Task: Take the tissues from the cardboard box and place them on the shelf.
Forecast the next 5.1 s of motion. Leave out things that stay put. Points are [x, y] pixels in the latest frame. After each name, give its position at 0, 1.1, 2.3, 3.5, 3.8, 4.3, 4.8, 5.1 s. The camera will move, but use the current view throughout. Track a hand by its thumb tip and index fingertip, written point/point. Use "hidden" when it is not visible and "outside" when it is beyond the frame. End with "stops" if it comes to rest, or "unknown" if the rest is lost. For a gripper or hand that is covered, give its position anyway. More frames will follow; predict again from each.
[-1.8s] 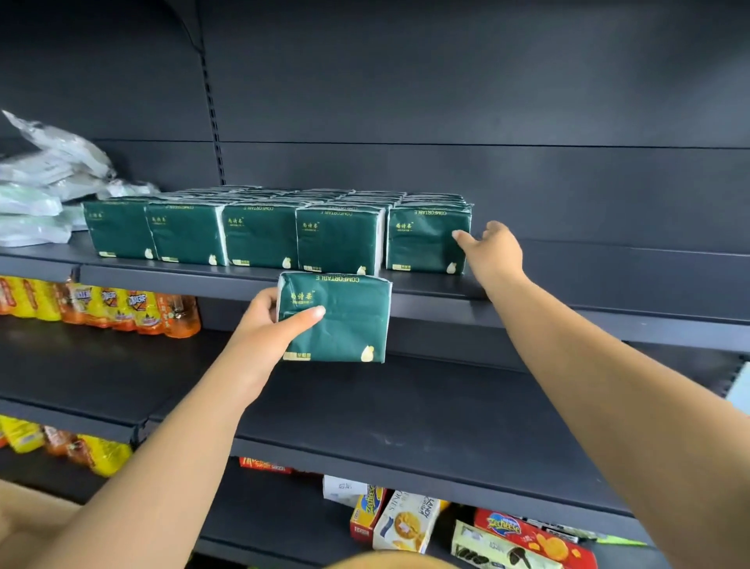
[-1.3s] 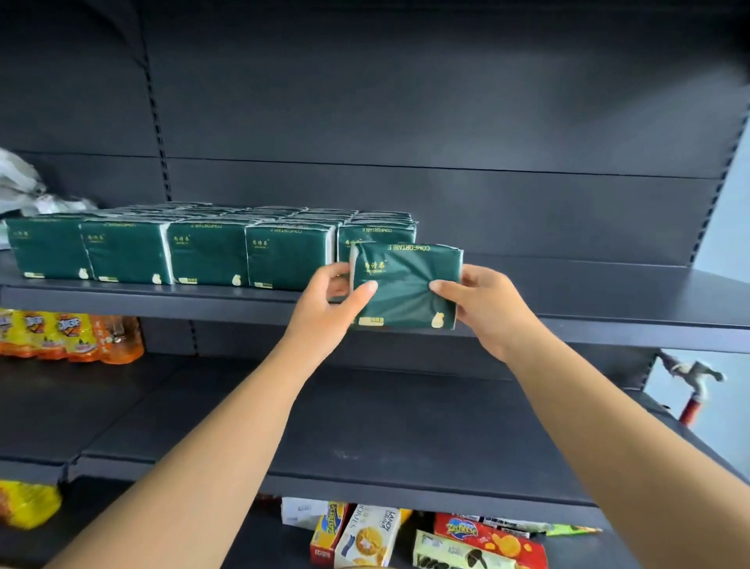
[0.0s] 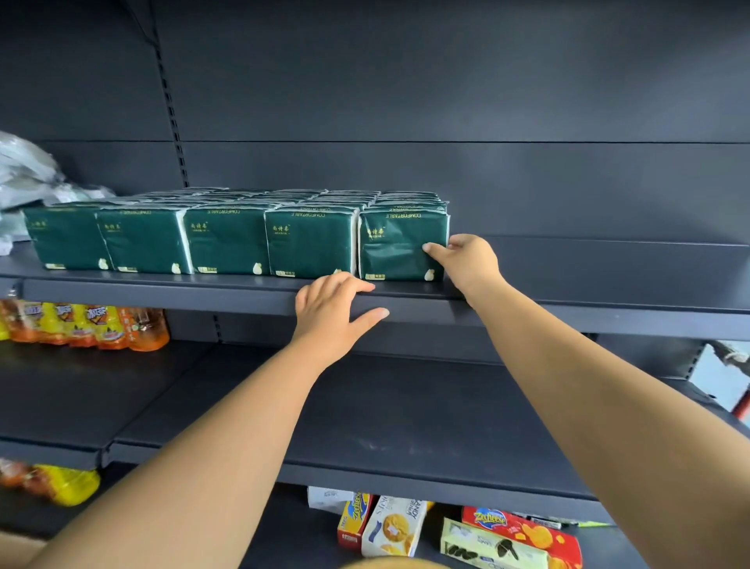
left hand: [383, 301]/[370, 277] outside outside outside outside outside outside outside
right hand: [427, 242]/[442, 260] outside outside outside outside outside outside outside

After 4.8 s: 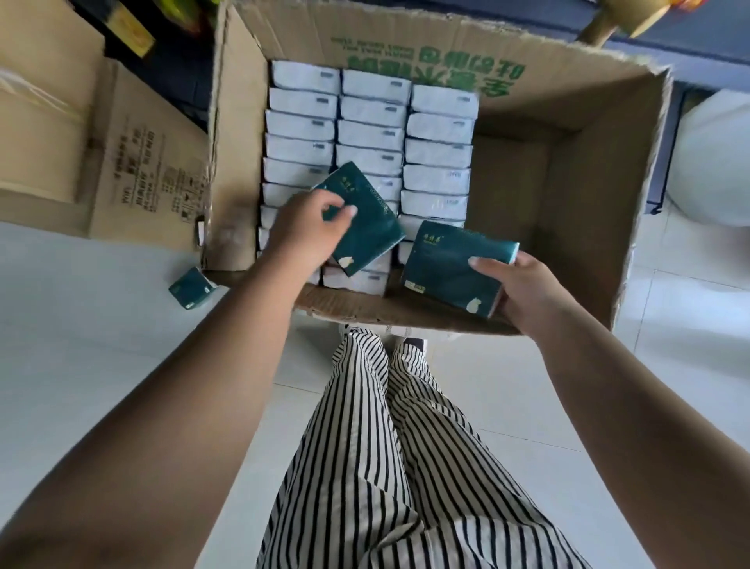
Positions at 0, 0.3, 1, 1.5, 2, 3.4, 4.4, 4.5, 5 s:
green tissue pack: [458, 269] [436, 258] hidden hidden hidden hidden hidden hidden hidden
green tissue pack: [356, 218] [355, 222] outside hidden hidden hidden hidden hidden hidden
right hand: [465, 258]/[473, 251] [441, 254]/[446, 251] unknown

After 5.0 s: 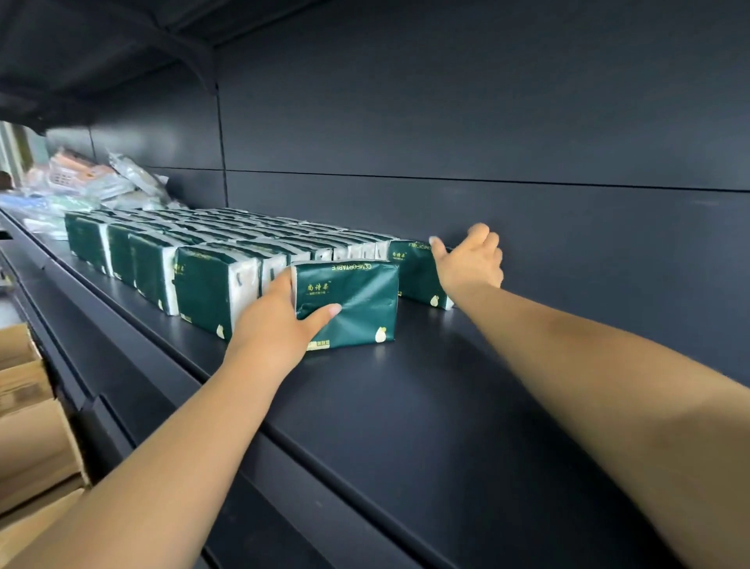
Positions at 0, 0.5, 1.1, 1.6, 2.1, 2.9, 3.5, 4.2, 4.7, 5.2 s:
green tissue pack: [346, 304] [396, 320] [411, 278] [402, 277] [394, 286] stops
left hand: [336, 297]/[297, 272] [363, 305]/[342, 247] [382, 358]/[360, 351] [389, 339]/[367, 344] [328, 402]/[301, 419] unknown
right hand: [433, 236]/[468, 233] [420, 319]/[423, 290] [428, 271]/[451, 248] [431, 272]/[461, 246] [431, 443]/[489, 413] unknown

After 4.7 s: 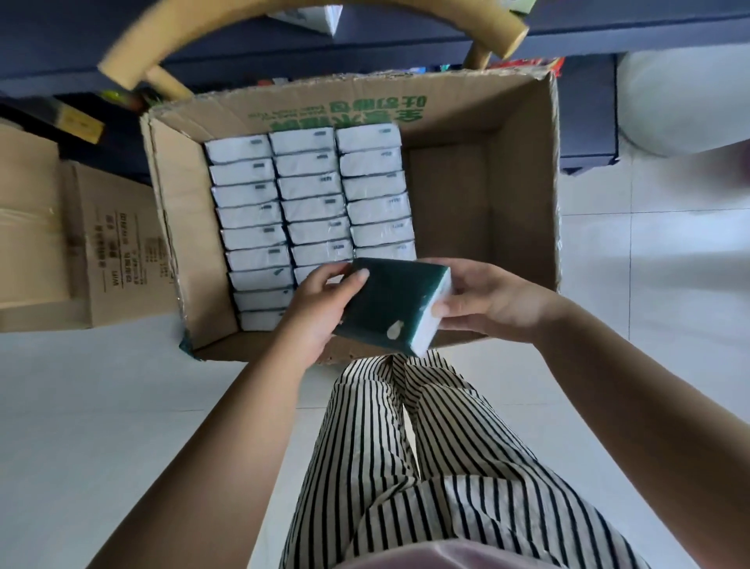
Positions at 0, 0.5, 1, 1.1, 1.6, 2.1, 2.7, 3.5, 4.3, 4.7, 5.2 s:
green tissue pack: [394, 305] [457, 275] [485, 279] [486, 280] [490, 275] [417, 245] [398, 275] [594, 168] hidden hidden hidden
green tissue pack: [386, 251] [388, 252] [390, 253] [388, 254] [392, 261] [250, 219] [292, 248] [257, 87] hidden hidden hidden
left hand: [365, 265]/[361, 262] [392, 245]/[392, 246] [380, 260]/[368, 234] [378, 260]/[366, 234] [379, 255]/[367, 253] [272, 233]/[241, 221] [281, 247]/[249, 226] [191, 82]/[151, 7] unknown
right hand: [423, 320]/[399, 279] [483, 253]/[470, 248] [508, 258]/[506, 255] [511, 261]/[507, 256] [515, 258]/[507, 254] [442, 219]/[436, 215] [411, 248]/[408, 246] [669, 100]/[635, 77] unknown

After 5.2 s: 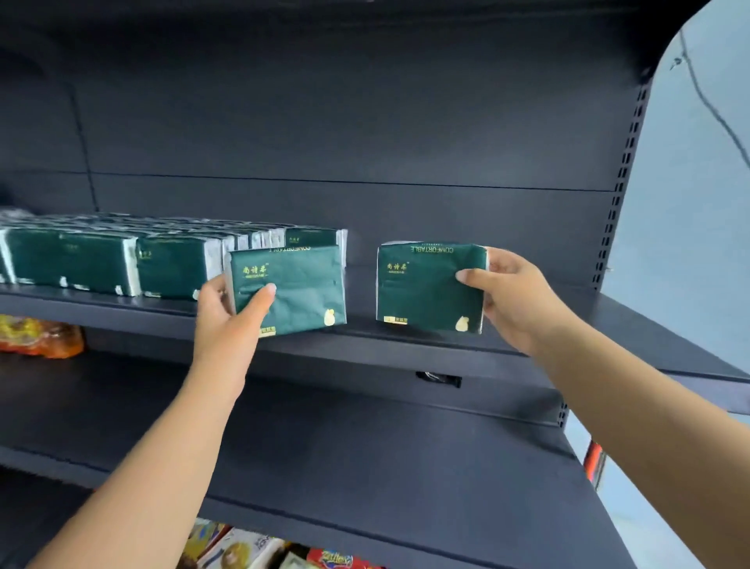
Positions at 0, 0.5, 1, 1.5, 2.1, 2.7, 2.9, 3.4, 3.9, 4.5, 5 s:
green tissue pack: [431, 287] [383, 257] [330, 246] [315, 243] [314, 240] [314, 240] [314, 240] [314, 240] [314, 240] hidden hidden
green tissue pack: [287, 290] [254, 269] [259, 273] [265, 274] [301, 272] [297, 254] [297, 253] [298, 257] [298, 257] [298, 257] hidden
left hand: [268, 281]/[247, 270] [250, 258]/[214, 258] [253, 261]/[221, 268] [250, 263]/[227, 255] [269, 274]/[255, 261] [255, 288]/[247, 302] [253, 282]/[245, 298] [273, 296]/[262, 315] outside outside outside
right hand: [457, 275]/[452, 257] [379, 259]/[389, 249] [329, 245]/[343, 236] [318, 237]/[341, 224] [315, 264]/[311, 247] [310, 245]/[319, 228] [312, 245]/[327, 228] [324, 274]/[340, 278] outside outside outside

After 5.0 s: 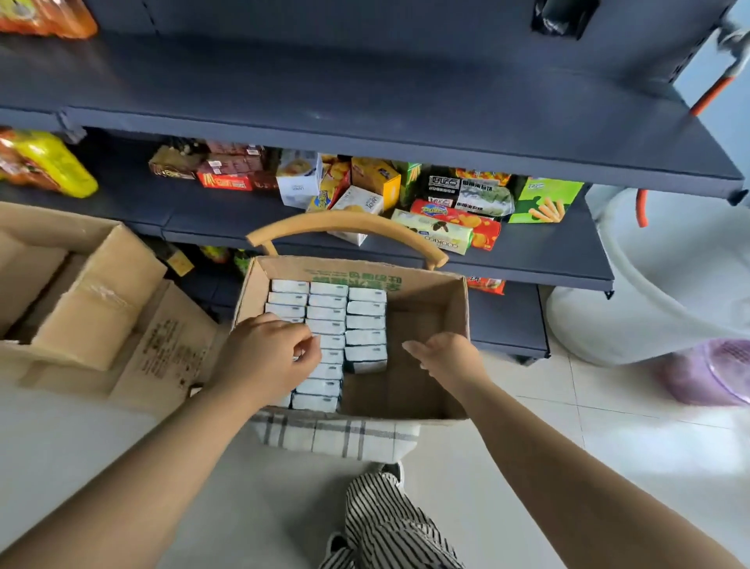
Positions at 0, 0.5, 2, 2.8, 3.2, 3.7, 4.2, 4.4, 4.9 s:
green tissue pack: [366, 353] [366, 353] [401, 362] [369, 343] [348, 358] [379, 313] [519, 252] [619, 265] outside
green tissue pack: [366, 338] [366, 338] [367, 329] [293, 344] [291, 350] [308, 304] [425, 227] [522, 236] [673, 97]
left hand: [311, 339]/[292, 363] [317, 367]/[304, 389] [362, 340]/[351, 335] [316, 360]/[304, 365] [282, 341]/[264, 339] [302, 297]/[291, 293] [416, 219]/[415, 204] [510, 227]/[512, 209] [672, 76]/[659, 41]
right hand: [405, 337]/[421, 367] [369, 347]/[378, 372] [413, 353]/[413, 365] [381, 337]/[380, 344] [362, 350]/[360, 355] [386, 302]/[388, 299] [543, 251]/[533, 237] [657, 264]/[643, 251] outside

